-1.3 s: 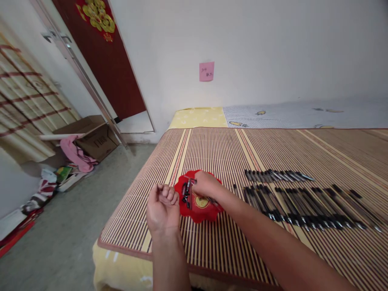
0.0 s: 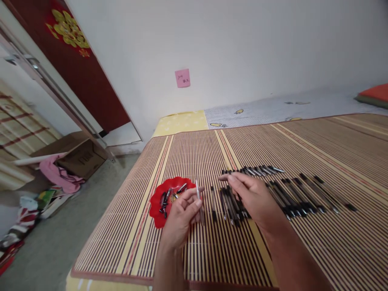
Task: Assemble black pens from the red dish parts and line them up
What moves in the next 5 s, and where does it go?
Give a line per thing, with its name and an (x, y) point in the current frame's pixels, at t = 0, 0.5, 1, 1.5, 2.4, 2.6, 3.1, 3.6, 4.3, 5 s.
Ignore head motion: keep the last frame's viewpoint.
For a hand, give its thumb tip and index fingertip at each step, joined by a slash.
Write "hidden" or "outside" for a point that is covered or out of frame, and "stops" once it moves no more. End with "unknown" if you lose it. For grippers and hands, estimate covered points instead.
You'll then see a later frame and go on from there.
clear pen barrel: (198, 196) (208, 205) (207, 206) (206, 206) (184, 191) (183, 192) (178, 191) (180, 193) (184, 193) (140, 200)
thin black ink refill: hidden (244, 176) (242, 178) (248, 177) (214, 185) (213, 185) (212, 186) (204, 190) (196, 190) (225, 179)
left hand: (202, 200)/(204, 189) (219, 213)/(221, 198) (219, 213)/(221, 199) (214, 210)/(216, 198) (185, 191)/(179, 190) (183, 191)/(178, 190) (181, 191)/(177, 189) (185, 192)/(180, 189) (190, 192)/(185, 190) (134, 196)/(137, 199)
right hand: (228, 175)/(220, 178) (249, 168)/(243, 164) (246, 171)/(239, 167) (252, 169)/(245, 168) (222, 182)/(219, 179) (222, 182)/(220, 180) (222, 181)/(221, 181) (211, 189)/(210, 189) (210, 187)/(204, 182) (244, 167)/(243, 173)

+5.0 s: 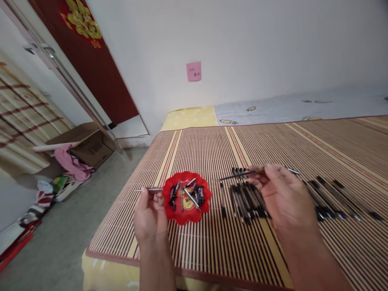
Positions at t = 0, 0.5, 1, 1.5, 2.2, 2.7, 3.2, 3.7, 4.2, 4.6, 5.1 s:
clear pen barrel: (152, 190) (146, 193) (149, 191) (163, 186) (205, 201) (199, 198) (207, 183) (204, 184) (203, 185) (203, 187) (199, 187)
thin black ink refill: (240, 175) hidden hidden hidden hidden (269, 191) (253, 185) (255, 184) (241, 184) (239, 182) (238, 182)
left hand: (146, 185)/(149, 189) (141, 186)/(144, 184) (148, 187)/(147, 185) (171, 183)/(169, 185) (221, 194)/(220, 200) (227, 197)/(222, 192) (229, 196)/(221, 191) (225, 192)/(217, 189) (226, 191)/(217, 188) (223, 190)/(217, 186) (220, 188)/(213, 185)
right hand: (263, 164)/(261, 170) (212, 171)/(210, 175) (174, 201)/(173, 201) (183, 189)/(180, 189) (223, 194)/(220, 196) (286, 162)/(263, 176) (272, 166)/(257, 177) (276, 165)/(260, 178) (253, 173)/(248, 178) (246, 173)/(245, 178) (247, 176)/(241, 176)

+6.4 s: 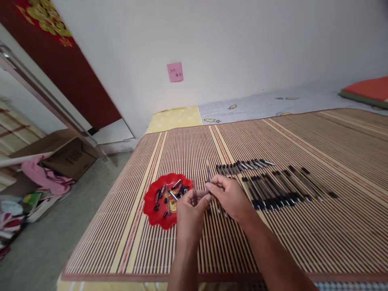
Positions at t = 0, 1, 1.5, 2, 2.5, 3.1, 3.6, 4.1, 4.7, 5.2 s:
clear pen barrel: (196, 196) (163, 192) (146, 197) (132, 205) (133, 200) (150, 191) (173, 187) (177, 187) stops
black pen grip section: hidden hidden hidden hidden hidden (186, 193) (201, 186) (202, 185) (200, 185) (199, 188)
left hand: (212, 195)/(209, 195) (167, 184)/(173, 184) (142, 192)/(145, 185) (126, 198)/(127, 192) (125, 196)/(124, 194) (143, 190)/(137, 193) (167, 185)/(161, 188) (172, 186)/(167, 187) stops
right hand: (207, 184)/(210, 189) (205, 199)/(201, 199) (207, 200)/(208, 199) (206, 193)/(205, 192) (170, 208)/(164, 212) (181, 198)/(181, 196) (199, 187)/(198, 183) (201, 187)/(200, 183) (200, 187)/(198, 184) (201, 186)/(200, 194)

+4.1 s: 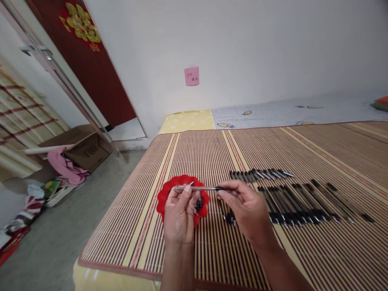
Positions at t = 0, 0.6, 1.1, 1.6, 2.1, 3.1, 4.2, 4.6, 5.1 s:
clear pen barrel: (195, 188) (195, 188) (195, 189) (154, 190) (139, 199) (150, 203) (218, 199) (220, 201) (221, 204)
black pen grip section: (221, 188) (219, 189) (218, 191) (176, 195) (154, 205) (160, 213) hidden hidden hidden
left hand: (189, 186)/(184, 187) (191, 187)/(185, 187) (192, 188)/(186, 185) (149, 188)/(147, 184) (135, 195)/(131, 193) (143, 194)/(140, 194) (219, 201)/(218, 198) (222, 203)/(222, 200) (223, 203)/(217, 204)
right hand: (219, 191)/(218, 186) (219, 191)/(216, 188) (220, 189)/(218, 198) (206, 199)/(200, 200) (197, 194)/(192, 198) (198, 187)/(197, 193) (231, 188)/(225, 182) (232, 192)/(226, 187) (229, 197)/(226, 197)

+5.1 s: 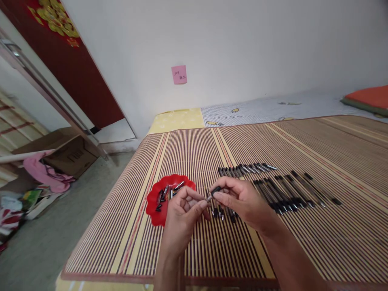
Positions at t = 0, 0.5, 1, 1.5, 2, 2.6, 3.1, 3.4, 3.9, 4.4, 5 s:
red scalloped dish: (171, 200) (171, 200) (171, 200) (171, 200) (171, 200) (172, 201) (169, 202) (167, 202) (175, 199) (179, 201) (179, 201)
clear pen barrel: (205, 202) (207, 202) (204, 201) (220, 200) (206, 204) (204, 202) (201, 201) stops
black pen cap: (215, 191) (211, 192) (208, 192) (224, 181) (208, 188) stops
left hand: (208, 201)/(202, 202) (208, 198)/(200, 202) (206, 197)/(198, 202) (186, 189)/(185, 188) (155, 189)/(154, 189) (130, 197)/(131, 196) (132, 198)/(132, 197) (134, 200)/(131, 197) (145, 196)/(144, 193) (137, 200)/(134, 196) (135, 201)/(133, 197)
right hand: (213, 194)/(211, 194) (209, 196)/(210, 200) (205, 198)/(206, 202) (223, 177)/(221, 182) (208, 185)/(208, 183) (199, 204)/(197, 198) (199, 204)/(197, 197) (206, 207)/(203, 197) (212, 193)/(208, 190) (210, 192)/(204, 190) (182, 204)/(178, 211)

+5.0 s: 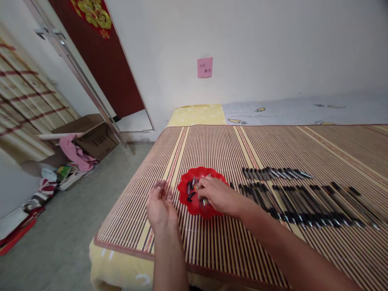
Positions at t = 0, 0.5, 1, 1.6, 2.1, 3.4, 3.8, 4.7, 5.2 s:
clear pen barrel: hidden (196, 193) (196, 193) (196, 193) (199, 191) (169, 181) (175, 181) (233, 176) (234, 175)
black pen grip section: hidden hidden hidden hidden hidden hidden (205, 184) (229, 186) (227, 187)
left hand: (160, 186)/(159, 183) (161, 187)/(160, 184) (162, 187)/(161, 184) (163, 186)/(162, 184) (165, 186)/(164, 183) (171, 178)/(169, 178) (181, 177)/(176, 177) (210, 179)/(201, 179) (211, 179)/(203, 178)
right hand: (205, 197)/(200, 203) (200, 199)/(199, 203) (205, 197)/(202, 202) (198, 205)/(198, 205) (200, 199)/(202, 199) (197, 196)/(194, 197) (204, 188)/(203, 185) (231, 178)/(229, 197) (227, 181)/(231, 198)

